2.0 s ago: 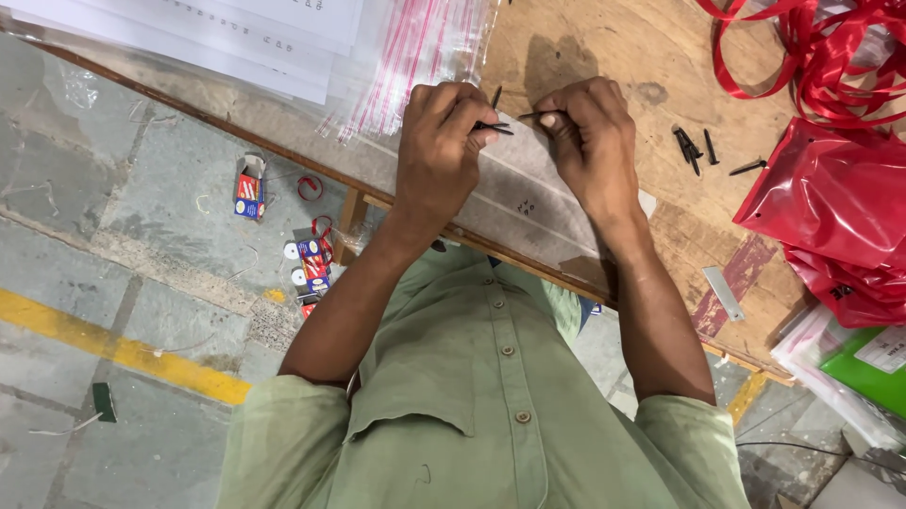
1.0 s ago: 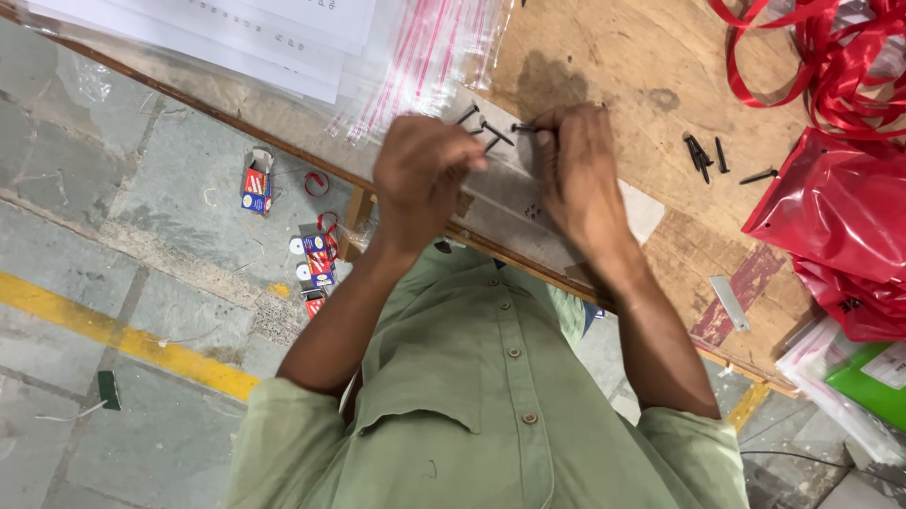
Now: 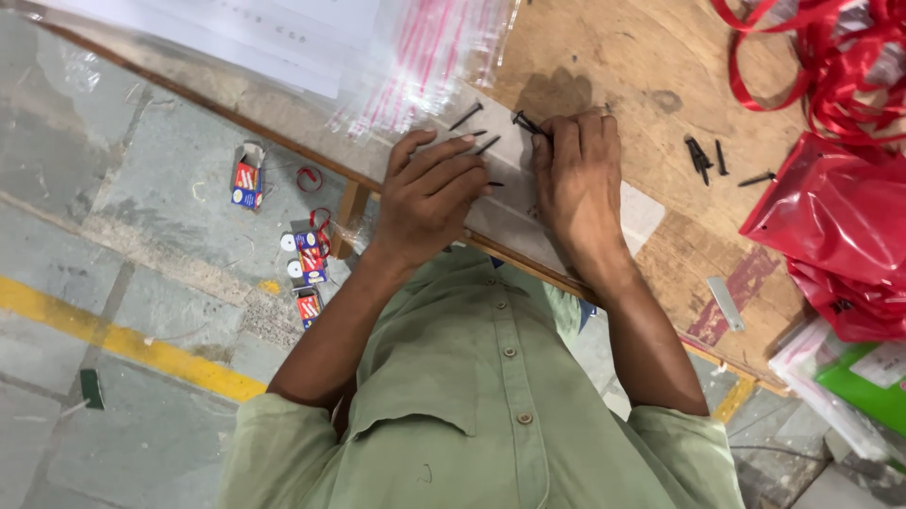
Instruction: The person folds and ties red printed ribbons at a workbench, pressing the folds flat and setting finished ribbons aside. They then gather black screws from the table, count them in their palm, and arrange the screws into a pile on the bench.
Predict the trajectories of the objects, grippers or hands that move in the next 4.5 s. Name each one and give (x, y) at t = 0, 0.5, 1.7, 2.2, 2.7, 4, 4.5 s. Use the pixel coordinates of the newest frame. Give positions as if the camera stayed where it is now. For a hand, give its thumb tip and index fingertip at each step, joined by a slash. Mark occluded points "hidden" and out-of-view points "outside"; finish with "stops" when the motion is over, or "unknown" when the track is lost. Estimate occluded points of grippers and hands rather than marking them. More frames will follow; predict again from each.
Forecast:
black screw: (531, 126) (659, 210) (674, 210) (740, 173) (743, 169) hidden hidden
black screw: (487, 146) (487, 146) (487, 146) (487, 146) (487, 146) (494, 161) (493, 182)
left hand: (486, 185)/(483, 175) (492, 180)/(491, 180) (493, 178)/(488, 178) (498, 177)/(493, 177) (493, 179)/(492, 176) (471, 180)/(476, 165) (470, 178)/(467, 154)
right hand: (541, 141)/(548, 127) (653, 228)/(669, 217) (672, 224)/(687, 218) (730, 192)/(742, 190) (732, 186)/(746, 178) (529, 198)/(530, 168) (499, 195)/(502, 181)

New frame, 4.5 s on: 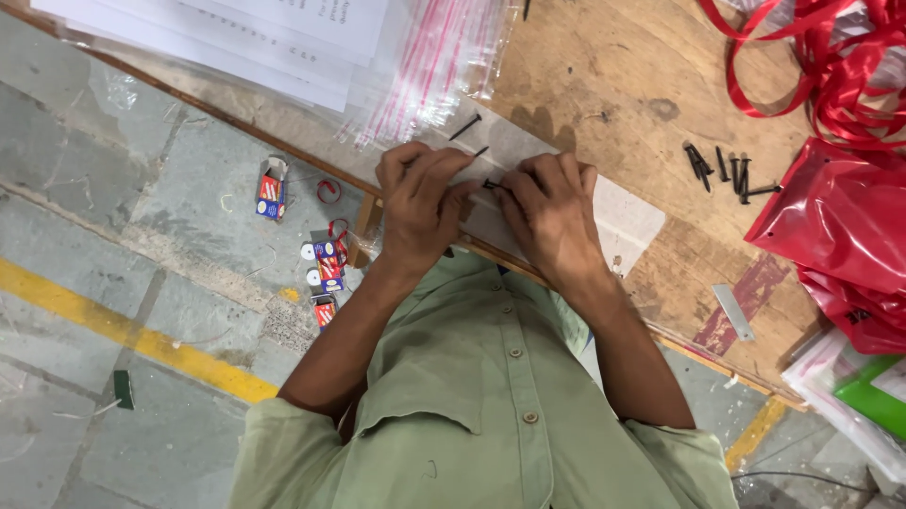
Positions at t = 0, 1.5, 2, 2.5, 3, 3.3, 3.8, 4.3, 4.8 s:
black screw: (464, 127) (498, 141) (498, 148) (510, 159) (509, 153) (507, 157) (570, 189) hidden hidden
left hand: (472, 182)/(468, 157) (495, 167)/(501, 151) (496, 158)/(503, 137) (479, 167)/(505, 155) (489, 164)/(501, 135) (494, 170)/(496, 125) (490, 171)/(503, 138) (499, 166)/(510, 144) (500, 164)/(514, 147)
right hand: (501, 198)/(504, 184) (710, 201)/(722, 201) (714, 207)/(723, 205) (519, 24)/(533, 15) (534, 117)/(534, 103) (537, 164)/(529, 126) (584, 204)/(590, 187) (688, 192)/(745, 174) (674, 171)/(729, 142)

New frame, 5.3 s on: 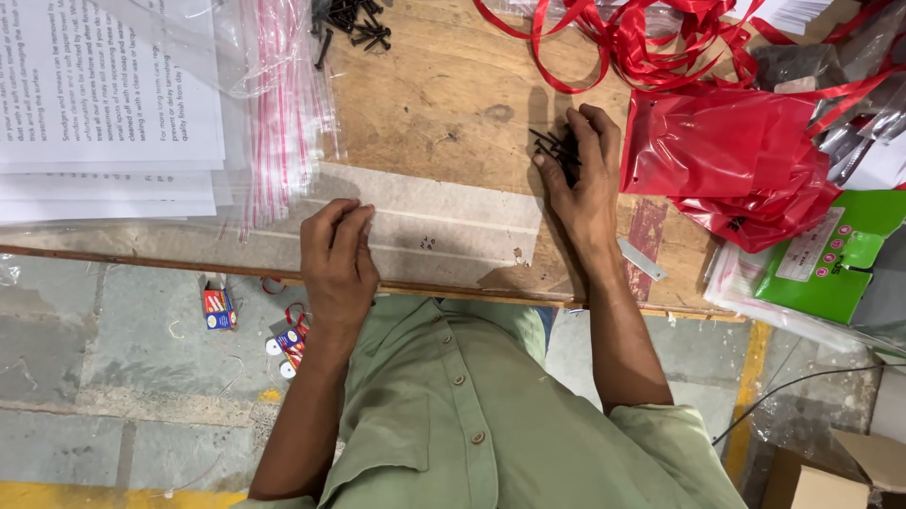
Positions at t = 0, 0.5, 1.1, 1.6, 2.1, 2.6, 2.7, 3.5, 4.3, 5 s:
bunch of black screws: (559, 148) (543, 145) (559, 148) (555, 136) (543, 147) (554, 144) (556, 144) (469, 175) (424, 184) (441, 184)
left hand: (363, 226)/(367, 208) (356, 231)/(363, 213) (204, 274)/(186, 269) (207, 268)/(182, 266) (270, 267)/(258, 270) (482, 168)/(487, 147) (485, 145)/(499, 125) (441, 144)/(472, 131) (394, 155)/(422, 149) (410, 156)/(439, 148)
right hand: (541, 160)/(570, 110) (524, 156)/(557, 109) (542, 147)/(584, 106) (539, 162)/(596, 99) (528, 168)/(520, 130) (558, 140)/(549, 111) (569, 127)/(560, 103) (579, 154)/(586, 133) (521, 196)/(520, 181) (541, 153)/(556, 145)

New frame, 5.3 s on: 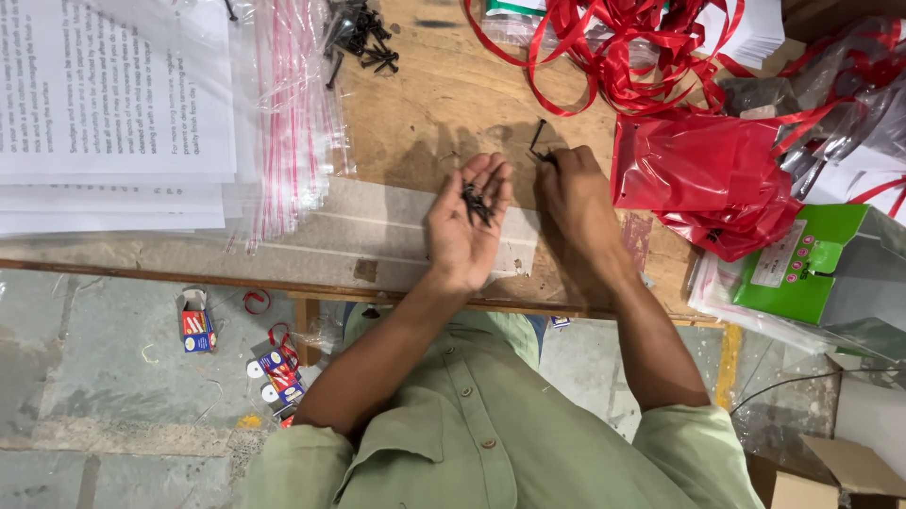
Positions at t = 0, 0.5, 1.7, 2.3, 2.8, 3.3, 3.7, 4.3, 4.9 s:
bunch of black screws: (476, 202) (493, 202) (549, 192) (557, 190) (558, 195) (559, 199) (565, 191) (613, 266) (608, 281)
red plastic hardware pouch: (681, 163) (681, 163) (681, 163) (681, 163) (692, 195) (720, 173) (662, 66) (572, 161) (543, 149)
left hand: (451, 172)/(483, 161) (463, 177)/(494, 168) (534, 176)/(541, 122) (564, 182)/(575, 156) (711, 175)/(738, 180) (741, 157)/(753, 140) (707, 58)/(691, 42) (591, 225)/(583, 204) (550, 222)/(551, 206)
right hand: (546, 168)/(553, 158) (543, 141)/(553, 139) (562, 168)/(535, 155) (586, 166)/(560, 142) (579, 168)/(551, 154) (580, 174)/(563, 166) (588, 161)/(565, 155) (641, 244)/(615, 229) (635, 261)/(605, 249)

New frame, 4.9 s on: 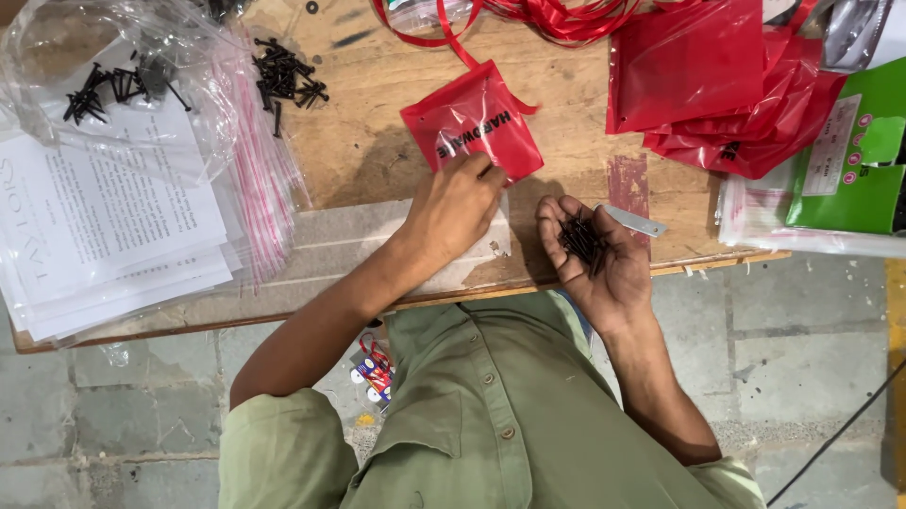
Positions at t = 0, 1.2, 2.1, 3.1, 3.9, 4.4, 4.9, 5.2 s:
bunch of black screws: (580, 239) (545, 182) hidden hidden hidden hidden hidden hidden
red plastic hardware pouch: (471, 127) (501, 146) (517, 140) (517, 207) (513, 241) (511, 237) (503, 226) (506, 239)
left hand: (499, 196)/(496, 180) (522, 176)/(522, 161) (502, 173)/(499, 160) (481, 279)/(466, 167) (490, 235)/(492, 171) (494, 255)/(490, 178) (493, 245)/(478, 176) (481, 238)/(489, 190)
right hand: (604, 209)/(567, 206) (551, 151)/(526, 142) (547, 132)/(509, 125) (531, 226)/(518, 199) (532, 249)/(509, 205) (517, 245)/(504, 207) (510, 235)/(503, 212) (518, 240)/(497, 213)

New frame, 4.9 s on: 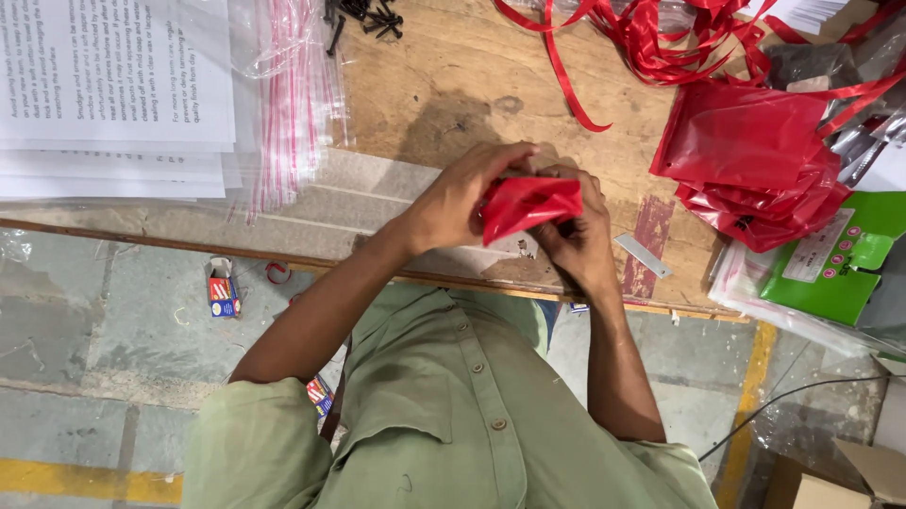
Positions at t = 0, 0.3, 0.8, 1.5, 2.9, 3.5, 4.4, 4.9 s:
red plastic hardware pouch: (529, 206) (527, 221) (537, 177) (551, 161) (561, 149) (537, 132) (528, 141) (500, 156)
left hand: (515, 223)/(536, 150) (501, 212)/(536, 167) (508, 213)/(523, 145) (508, 192)/(507, 151) (536, 163)/(522, 131) (513, 175)/(508, 139) (498, 161)/(493, 127) (503, 173)/(519, 139)
right hand: (530, 218)/(534, 193) (537, 225)/(530, 192) (546, 192)/(550, 174) (567, 194)/(602, 146) (580, 182)/(622, 117) (529, 172)/(536, 133) (533, 169)/(550, 146) (516, 178)/(532, 141)

